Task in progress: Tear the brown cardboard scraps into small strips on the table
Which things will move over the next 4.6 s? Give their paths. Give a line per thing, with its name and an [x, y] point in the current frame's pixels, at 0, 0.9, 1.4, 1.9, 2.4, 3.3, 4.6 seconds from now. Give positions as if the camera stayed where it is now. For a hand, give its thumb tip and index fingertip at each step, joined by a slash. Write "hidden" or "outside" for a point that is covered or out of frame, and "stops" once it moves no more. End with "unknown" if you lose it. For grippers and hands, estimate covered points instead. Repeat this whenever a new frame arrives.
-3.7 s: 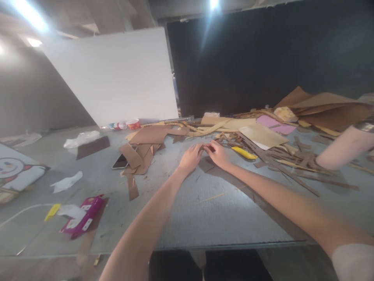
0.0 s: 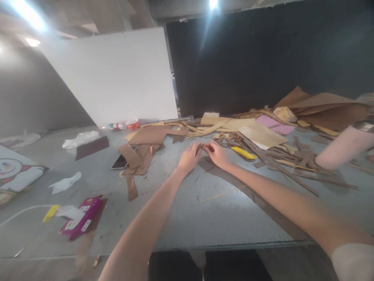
narrow folded brown cardboard strip: [202, 146] [201, 150] [181, 153] stops
small brown cardboard piece: [206, 164] [206, 164] [200, 150] [202, 149] [201, 149] [201, 151] [199, 155]
left hand: [200, 150]/[202, 144] [179, 141]/[180, 140] [200, 144]/[197, 145] [198, 148]/[198, 148] [199, 154]/[204, 144] [200, 144]/[198, 146] [200, 147]/[199, 153]
right hand: [203, 146]/[204, 149] [206, 146]/[206, 148] [205, 143]/[206, 149] [209, 142]/[211, 145] [207, 145]/[205, 145] [206, 147]/[204, 145] [198, 156]/[195, 155]

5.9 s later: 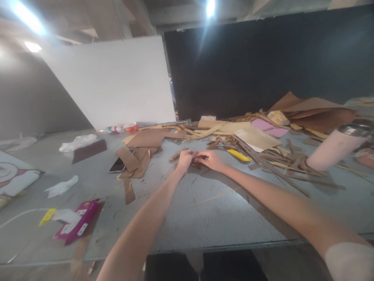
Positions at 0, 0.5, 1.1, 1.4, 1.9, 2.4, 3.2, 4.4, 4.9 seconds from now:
right hand: [194, 160]/[194, 161] [197, 152]/[200, 155] [201, 149]/[204, 153] [201, 148]/[203, 153] [202, 147]/[204, 153] [202, 147]/[205, 153] [202, 147]/[205, 153] [204, 136]/[203, 145] unknown

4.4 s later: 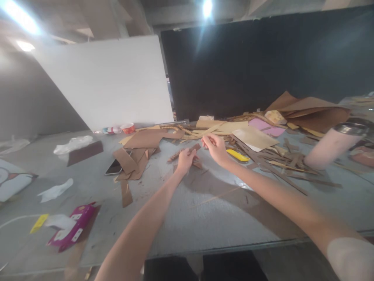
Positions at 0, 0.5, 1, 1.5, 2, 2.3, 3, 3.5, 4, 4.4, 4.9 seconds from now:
small brown cardboard piece: [196, 156] [196, 157] [196, 163] [198, 157] [204, 160] [204, 162] stops
left hand: [198, 149]/[194, 154] [197, 149]/[194, 155] [197, 149]/[194, 155] [200, 152]/[198, 156] [199, 160]/[205, 156] [199, 160]/[206, 159] [197, 160]/[203, 158] stops

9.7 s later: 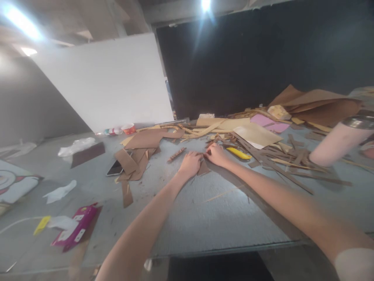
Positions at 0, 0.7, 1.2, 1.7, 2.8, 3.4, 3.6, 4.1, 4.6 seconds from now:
right hand: [204, 154]/[206, 154] [204, 153]/[204, 155] [204, 154]/[204, 157] [204, 153]/[205, 155] [204, 151]/[205, 154] [203, 151]/[207, 153] [203, 152]/[207, 153] [205, 152]/[210, 158] [204, 156]/[211, 163]

